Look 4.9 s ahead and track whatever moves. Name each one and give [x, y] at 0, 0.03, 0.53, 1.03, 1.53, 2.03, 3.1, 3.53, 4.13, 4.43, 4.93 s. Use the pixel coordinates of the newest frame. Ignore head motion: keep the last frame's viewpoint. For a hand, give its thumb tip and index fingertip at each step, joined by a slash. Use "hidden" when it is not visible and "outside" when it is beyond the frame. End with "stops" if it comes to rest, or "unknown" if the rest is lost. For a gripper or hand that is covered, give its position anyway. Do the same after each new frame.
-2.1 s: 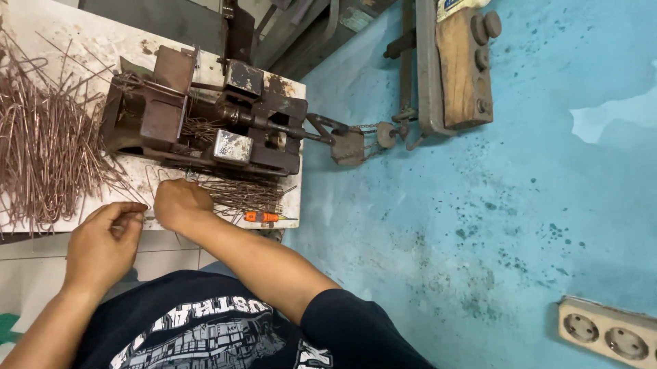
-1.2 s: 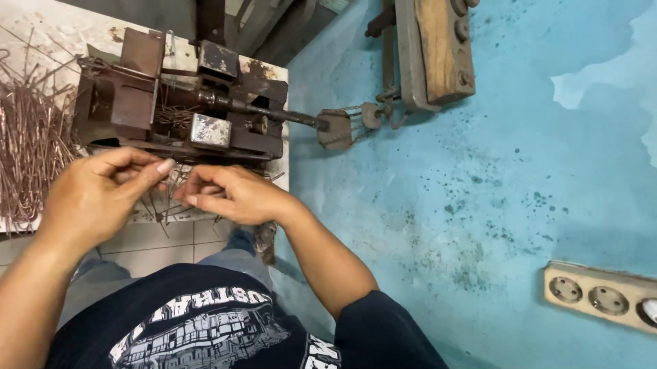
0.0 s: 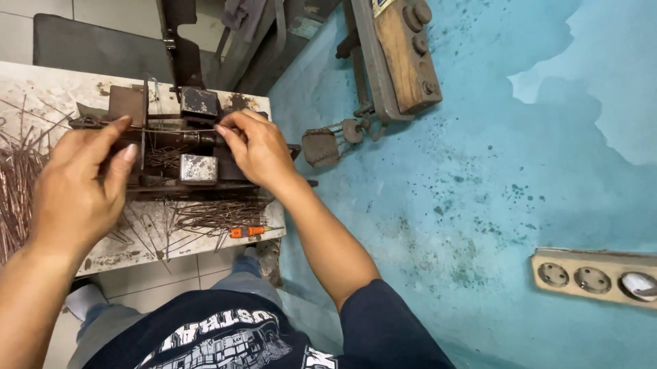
metal crank handle: [296, 153] [296, 153] [296, 153] [296, 153] [292, 161] [287, 172] [279, 160] [283, 160] [289, 170] [309, 121] [272, 149]
hinged metal press lever with black handle: [180, 21] [180, 21] [180, 21] [180, 21] [180, 21] [180, 21] [180, 21] outside [210, 106] [202, 132] [198, 131]
U-shaped copper wire: [169, 130] [168, 129] [150, 128] [126, 125] [120, 121] [120, 120] hidden hidden [115, 124] stops
left hand: [130, 152]/[122, 118] [136, 155]/[126, 117] [167, 165]/[158, 121] [163, 149]/[159, 129] [161, 155]/[155, 126] [145, 154]/[158, 105] [168, 10]/outside outside [252, 183]/[232, 190] [243, 219]/[228, 217] [239, 208]/[222, 219]
right hand: [220, 127]/[222, 129] [217, 127]/[220, 128] [201, 133]/[202, 135] [155, 196]/[161, 188] [287, 165]/[303, 143] [275, 159]/[297, 177] [263, 199]/[268, 167] [265, 201]/[269, 171] [291, 221]/[291, 213] [331, 146]/[328, 131] [273, 177]/[270, 169]

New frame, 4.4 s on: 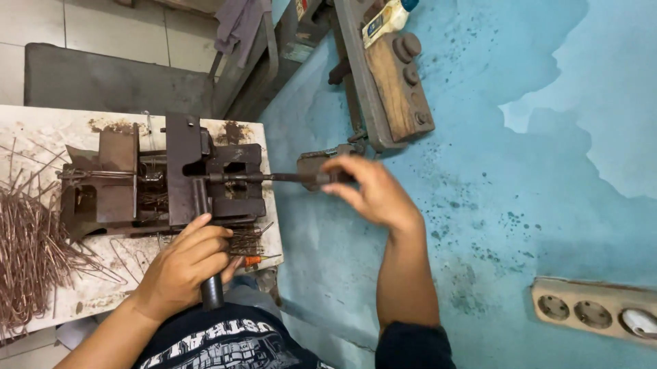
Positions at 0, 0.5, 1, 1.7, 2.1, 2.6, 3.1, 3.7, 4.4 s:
metal crank handle: [303, 178] [266, 185] [283, 146] [271, 181] [266, 175] [280, 152] [263, 190] [289, 197] [362, 285]
hinged metal press lever with black handle: [196, 187] [195, 186] [195, 186] [196, 184] [192, 183] [192, 183] [193, 182] [197, 183] [198, 135]
left hand: [239, 267]/[224, 266] [235, 257]/[218, 269] [235, 258]/[218, 270] [232, 256]/[216, 268] [233, 252]/[214, 267] [233, 254]/[216, 267] [232, 252]/[216, 265] [235, 253]/[218, 267] [239, 72]/[204, 106]
right hand: [326, 189]/[323, 173] [270, 208]/[266, 199] [315, 132]/[311, 115] [325, 226]/[316, 219] [266, 169]/[267, 173] [321, 154]/[321, 136] [261, 231]/[265, 223] [320, 201]/[318, 191] [315, 265]/[316, 252]

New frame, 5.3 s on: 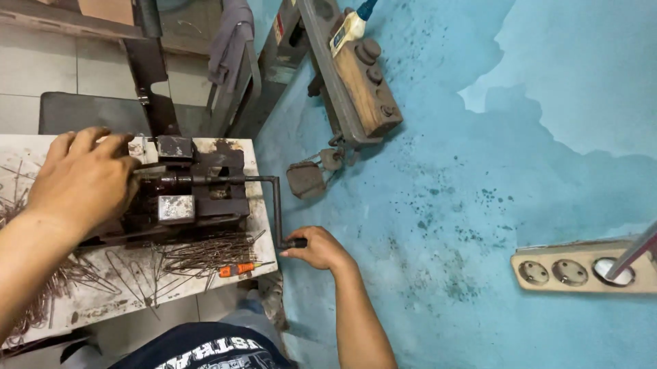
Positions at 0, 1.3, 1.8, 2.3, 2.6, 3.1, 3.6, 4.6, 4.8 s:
metal crank handle: [277, 212] [221, 176] stops
U-shaped copper wire: hidden hidden hidden hidden hidden [134, 239] [128, 212] [125, 178] [120, 178]
left hand: [141, 183]/[127, 178] [103, 198]/[107, 181] [98, 225]/[102, 207] [60, 219]/[62, 205] [70, 207]/[76, 193] [119, 258]/[128, 233] [100, 214]/[98, 204] [123, 211]/[118, 172] [131, 214]/[125, 174]
right hand: [281, 254]/[286, 239] [135, 282]/[145, 274] [144, 285]/[139, 290] [125, 268]/[133, 263] [103, 270]/[112, 275] [151, 253]/[150, 253] [187, 226]/[182, 232] [167, 181]/[173, 185] [161, 176]/[170, 182]

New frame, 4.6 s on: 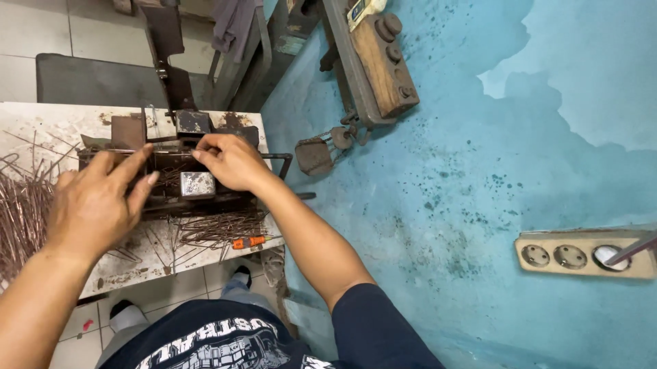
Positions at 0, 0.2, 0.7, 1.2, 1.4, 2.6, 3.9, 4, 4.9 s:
metal crank handle: [284, 169] [284, 169] [284, 169] [283, 141] [283, 151] [277, 162] [270, 108] [260, 116] [258, 135]
hinged metal press lever with black handle: [164, 35] [164, 35] [164, 35] [164, 35] [164, 35] [164, 35] [200, 159] stops
U-shaped copper wire: [159, 152] [154, 151] [137, 147] [125, 149] [125, 149] hidden [121, 149] stops
left hand: [154, 183]/[146, 144] [162, 186]/[151, 146] [164, 169]/[151, 172] [141, 167]/[151, 153] [146, 171]/[152, 150] [164, 41]/[141, 13] [241, 229]/[228, 235] [238, 226]/[224, 234] [237, 225]/[220, 237]
right hand: [194, 154]/[198, 159] [189, 150]/[196, 155] [166, 196]/[164, 202] [293, 172]/[305, 144] [273, 165]/[272, 149] [260, 216]/[266, 183] [297, 92]/[302, 75] [273, 104]/[272, 94] [264, 135]/[259, 133]

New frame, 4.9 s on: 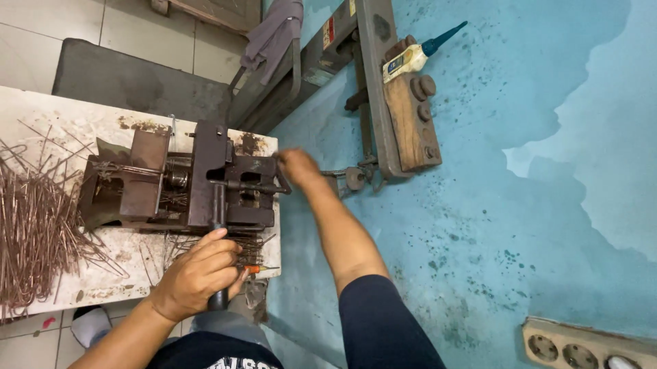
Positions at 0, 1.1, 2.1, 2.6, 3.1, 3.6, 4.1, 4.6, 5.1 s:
metal crank handle: [281, 176] [278, 204] [312, 264] [368, 323] [420, 368] [354, 292] [329, 241] stops
hinged metal press lever with black handle: [216, 189] [218, 184] [216, 190] [223, 192] [215, 63] [206, 76] stops
left hand: [246, 271]/[227, 281] [250, 262]/[230, 275] [244, 272]/[226, 281] [278, 232]/[257, 238] [257, 13]/[229, 4] [215, 143]/[214, 108] [99, 272]/[97, 256] [76, 336]/[87, 322] [107, 290]/[99, 269]
right hand: [279, 165]/[274, 161] [292, 272]/[298, 264] [295, 274]/[307, 272] [280, 269]/[296, 281] [306, 266]/[327, 279] [287, 256]/[299, 264] [186, 283]/[190, 271] [148, 273]/[144, 262] [135, 305]/[133, 261]

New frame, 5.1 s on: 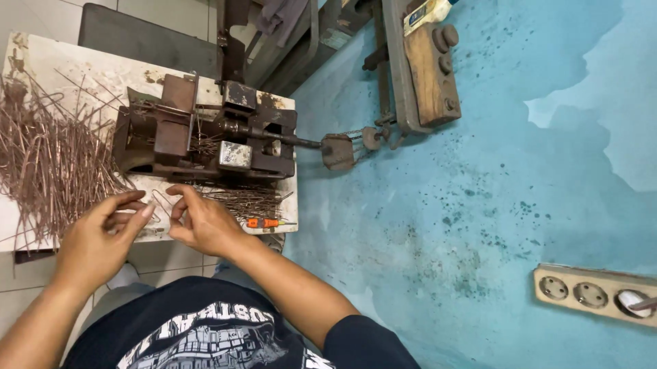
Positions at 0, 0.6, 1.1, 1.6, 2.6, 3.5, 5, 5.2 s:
metal crank handle: [310, 145] [310, 145] [310, 145] [310, 145] [325, 166] [318, 159] [359, 130] [331, 99]
hinged metal press lever with black handle: [234, 23] [234, 23] [234, 23] [234, 23] [234, 23] [234, 23] [245, 128] [243, 128]
U-shaped copper wire: [164, 203] [221, 167] [219, 118] [206, 117] [179, 110] [199, 106] [180, 103] [180, 103]
left hand: [149, 212]/[140, 197] [191, 153]/[196, 150] [190, 146]/[181, 109] [216, 154]/[204, 113] [198, 138]/[195, 114] [208, 135]/[202, 89] [276, 207]/[260, 211] [274, 202]/[260, 207]
right hand: [172, 233]/[169, 194] [259, 193]/[255, 191] [262, 125]/[264, 125] [242, 127]/[243, 129] [301, 162]/[313, 176] [283, 196]/[292, 173] [363, 151]/[366, 135] [336, 78]/[343, 63]

